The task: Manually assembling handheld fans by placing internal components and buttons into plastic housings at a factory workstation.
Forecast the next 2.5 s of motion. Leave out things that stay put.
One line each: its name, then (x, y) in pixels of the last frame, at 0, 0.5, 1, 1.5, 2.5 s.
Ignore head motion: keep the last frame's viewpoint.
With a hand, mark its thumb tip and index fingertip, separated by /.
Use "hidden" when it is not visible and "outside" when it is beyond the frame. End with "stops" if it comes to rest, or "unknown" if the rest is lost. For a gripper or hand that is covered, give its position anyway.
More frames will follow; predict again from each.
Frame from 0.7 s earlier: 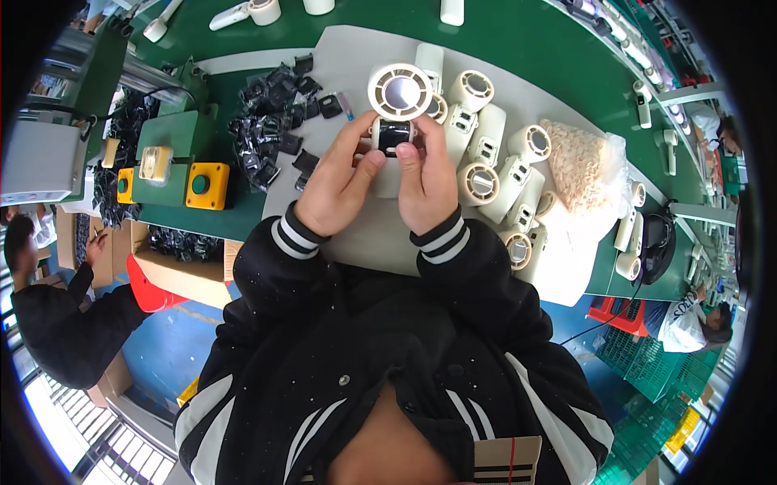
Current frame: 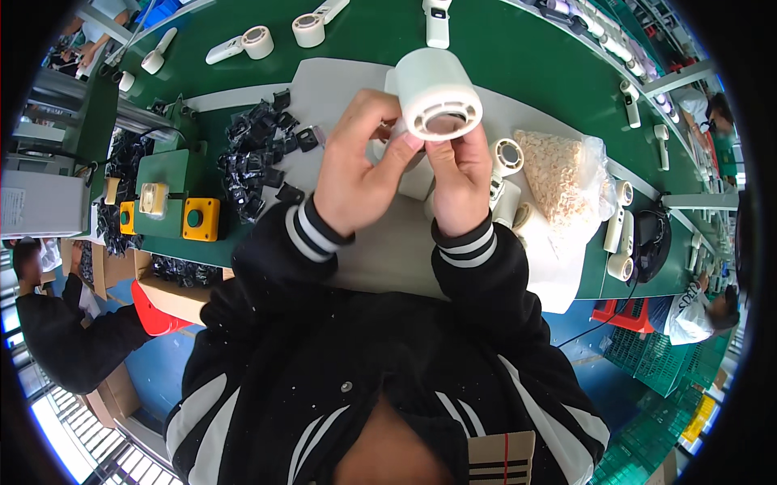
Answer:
white handheld fan: (425, 121) (447, 14) stops
white handheld fan: (319, 18) outside (342, 97) (370, 192) (364, 179)
left hand: (417, 135)/(417, 112) (356, 0)/outside (322, 97)/(327, 77) (323, 155)/(344, 141) (333, 198)/(324, 163)
right hand: (431, 131)/(433, 95) (614, 181)/(620, 159) (592, 191)/(593, 173) (622, 190)/(621, 178) (375, 198)/(374, 189)

